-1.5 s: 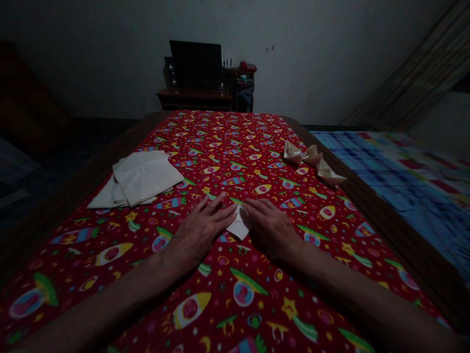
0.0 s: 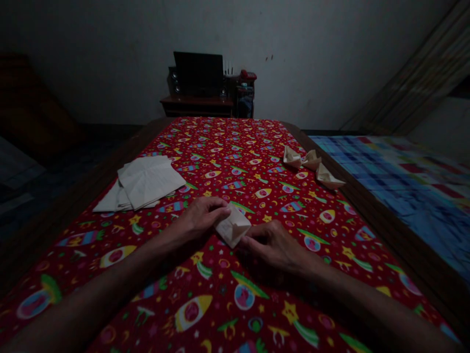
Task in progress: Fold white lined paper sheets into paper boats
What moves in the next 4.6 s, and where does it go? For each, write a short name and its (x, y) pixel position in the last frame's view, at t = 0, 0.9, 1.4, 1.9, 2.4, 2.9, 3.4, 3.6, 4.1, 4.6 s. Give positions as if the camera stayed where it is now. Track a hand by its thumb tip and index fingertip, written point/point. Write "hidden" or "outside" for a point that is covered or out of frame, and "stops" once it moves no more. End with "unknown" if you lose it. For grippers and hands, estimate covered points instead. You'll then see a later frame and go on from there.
folded paper boat: (234, 226) (243, 223) (245, 224) (241, 221) (235, 226) (234, 221) (233, 222) (233, 222) (238, 220) (237, 220)
left hand: (229, 210)/(228, 217) (238, 229)/(236, 231) (237, 228)/(240, 228) (234, 236)/(236, 234) (225, 238)/(230, 238) (226, 228)/(222, 234) (225, 226)/(220, 234) (225, 227)/(219, 233) (223, 236)/(242, 225) (218, 241)/(240, 226)
right hand: (245, 237)/(251, 253) (254, 236)/(252, 239) (256, 242)/(250, 232) (249, 240)/(246, 236) (246, 242)/(240, 237) (245, 220)/(245, 224) (242, 218)/(246, 221) (241, 219)/(246, 222) (242, 219)/(248, 221) (254, 233)/(243, 221)

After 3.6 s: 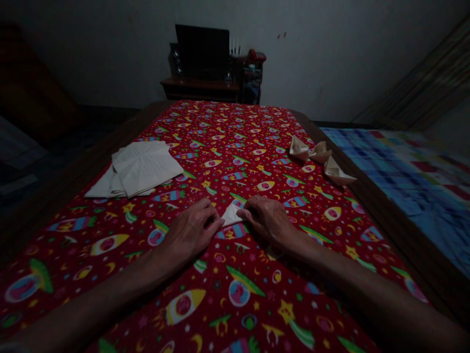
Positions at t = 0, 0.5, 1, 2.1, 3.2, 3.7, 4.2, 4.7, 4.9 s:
folded paper boat: (231, 215) (237, 213) (236, 213) (234, 216) (233, 203) (231, 203) (232, 212) stops
left hand: (222, 219)/(216, 226) (220, 229)/(241, 219) (215, 233)/(238, 219) (196, 237)/(222, 228) (230, 201)/(237, 204) (229, 209)/(239, 196) (220, 213)/(234, 200) (222, 227)/(234, 222) (215, 231)/(234, 223)
right hand: (240, 212)/(246, 215) (241, 212)/(247, 214) (253, 227)/(242, 214) (257, 229)/(252, 222) (244, 210)/(237, 207) (237, 211)/(237, 211) (240, 213)/(238, 209) (245, 224)/(237, 216) (247, 226)/(236, 218)

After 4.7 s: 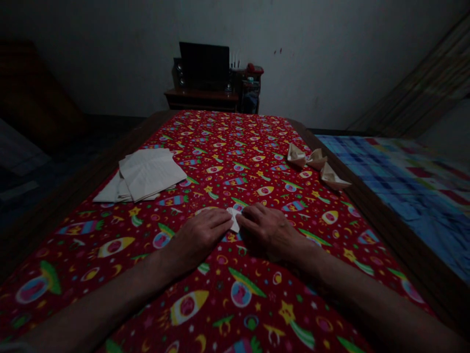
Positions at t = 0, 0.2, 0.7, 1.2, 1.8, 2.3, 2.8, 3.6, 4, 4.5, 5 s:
left hand: (224, 231)/(236, 226) (218, 234)/(236, 226) (211, 236)/(235, 222) (212, 244)/(235, 231) (224, 215)/(223, 213) (236, 212)/(237, 215) (232, 210)/(233, 215) (230, 214)/(231, 218) (217, 209)/(219, 209) (214, 216)/(225, 214) (219, 222)/(229, 221)
right hand: (246, 227)/(238, 220) (248, 230)/(237, 222) (251, 233)/(231, 215) (250, 246)/(229, 232) (241, 225)/(237, 222) (242, 212)/(237, 211) (242, 214)/(238, 218) (242, 215)/(237, 218) (252, 209)/(250, 212) (255, 219)/(251, 217) (247, 222)/(242, 215)

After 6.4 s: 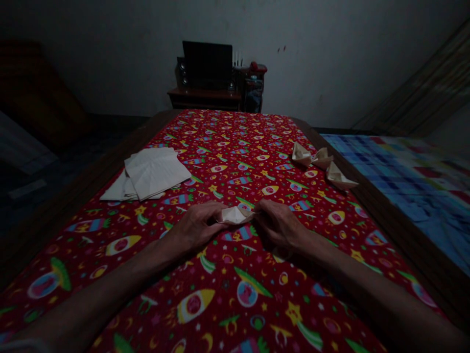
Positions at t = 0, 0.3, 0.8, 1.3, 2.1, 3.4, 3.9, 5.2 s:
left hand: (229, 223)/(222, 226) (229, 224)/(224, 226) (233, 227)/(235, 213) (233, 221)/(235, 220) (229, 212)/(225, 213) (232, 227)/(245, 219) (210, 234)/(236, 221) (224, 225)/(232, 218)
right hand: (260, 217)/(257, 219) (249, 228)/(242, 216) (250, 225)/(244, 223) (248, 223)/(241, 223) (247, 214)/(250, 212) (251, 214)/(252, 213) (253, 238)/(243, 230) (249, 226)/(248, 227)

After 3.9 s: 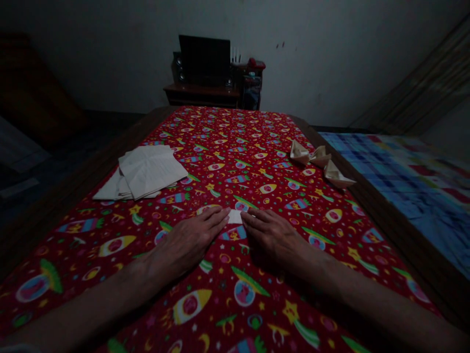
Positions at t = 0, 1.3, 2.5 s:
folded paper boat: (235, 217) (233, 225) (255, 204)
left hand: (207, 233)/(234, 220) (221, 224)/(229, 217) (248, 211)/(248, 209)
right hand: (251, 237)/(240, 229) (247, 225)/(246, 226) (261, 209)/(254, 216)

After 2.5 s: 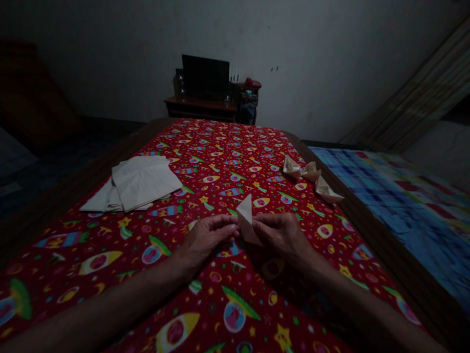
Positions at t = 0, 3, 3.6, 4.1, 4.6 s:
folded paper boat: (247, 220) (328, 191) stops
left hand: (240, 226)/(240, 223) (226, 227)/(236, 225) (162, 200)/(152, 182) (153, 197)/(151, 187) (153, 198)/(152, 196)
right hand: (253, 224)/(246, 231) (261, 230)/(268, 242) (251, 234)/(259, 242) stops

